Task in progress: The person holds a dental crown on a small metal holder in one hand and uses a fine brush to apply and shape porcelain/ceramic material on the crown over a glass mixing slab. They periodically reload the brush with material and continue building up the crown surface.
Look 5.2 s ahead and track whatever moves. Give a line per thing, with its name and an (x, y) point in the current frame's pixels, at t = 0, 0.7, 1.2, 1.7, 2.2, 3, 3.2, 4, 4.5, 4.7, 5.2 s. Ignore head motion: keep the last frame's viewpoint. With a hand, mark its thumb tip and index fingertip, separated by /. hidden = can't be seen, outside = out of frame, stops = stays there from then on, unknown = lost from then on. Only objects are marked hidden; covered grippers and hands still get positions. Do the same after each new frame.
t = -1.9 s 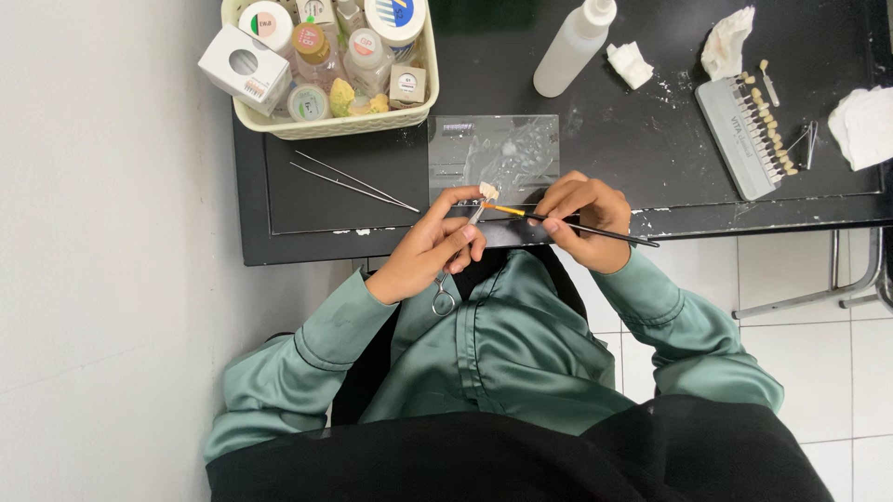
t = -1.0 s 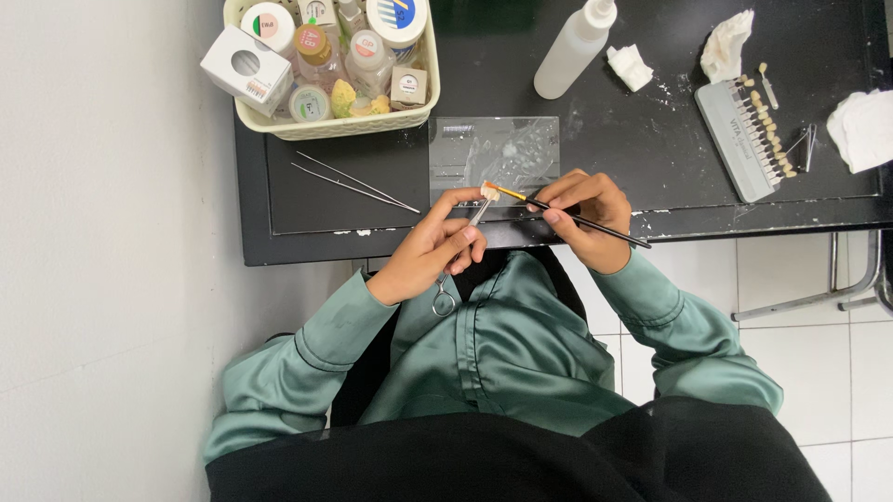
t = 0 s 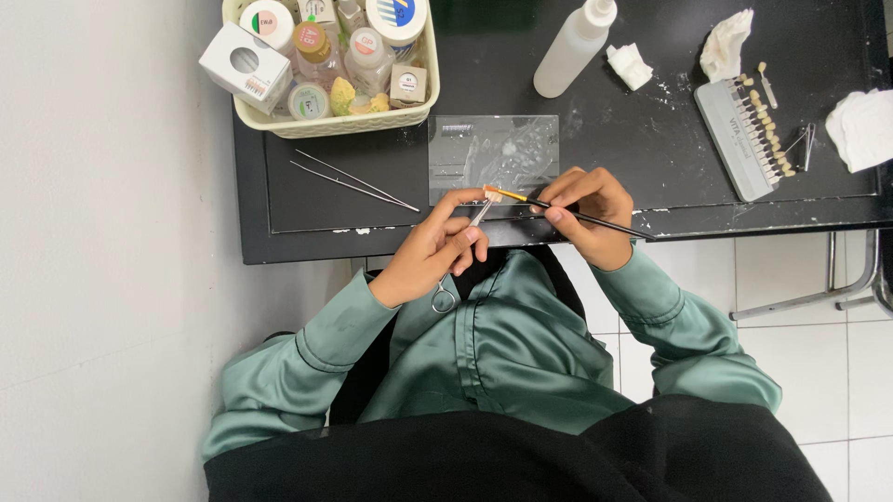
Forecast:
fine black brush with yellow ferrule: (571, 213) (572, 226) (568, 228) (569, 220) (571, 231) (573, 225) (574, 226) (579, 227) (581, 216) (576, 228) (581, 221)
right hand: (548, 209)/(565, 202) (544, 220)/(559, 214) (544, 225)/(559, 218) (544, 216)/(560, 210) (543, 223)/(558, 219) (548, 217)/(563, 212) (546, 221)/(562, 215) (554, 219)/(569, 213) (557, 210)/(573, 205) (549, 221)/(565, 216) (554, 213)/(571, 209)

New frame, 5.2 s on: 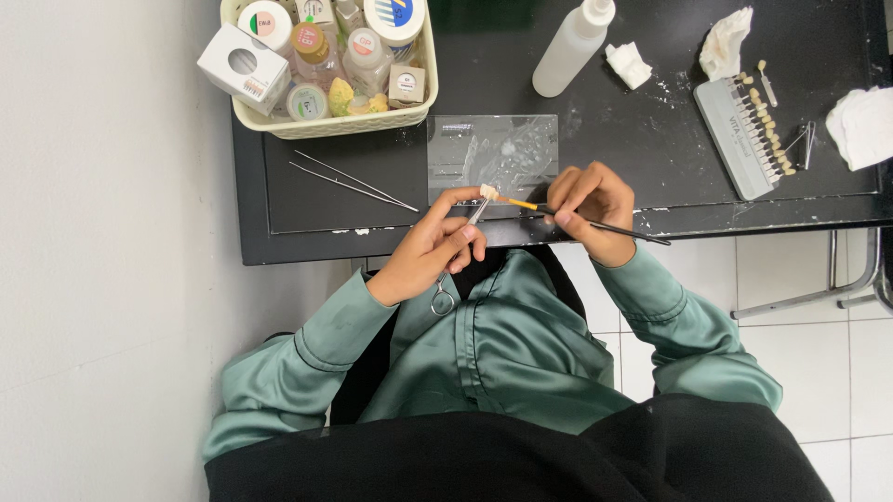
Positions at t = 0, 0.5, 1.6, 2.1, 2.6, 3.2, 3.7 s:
fine black brush with yellow ferrule: (580, 220) (582, 219) (583, 223) (584, 221) (559, 203) (564, 203) (565, 208)
right hand: (554, 213)/(571, 209) (556, 212)/(571, 208) (556, 221)/(574, 213) (556, 214)/(578, 205) (538, 186)/(558, 195) (547, 178)/(565, 188) (545, 185)/(563, 195)

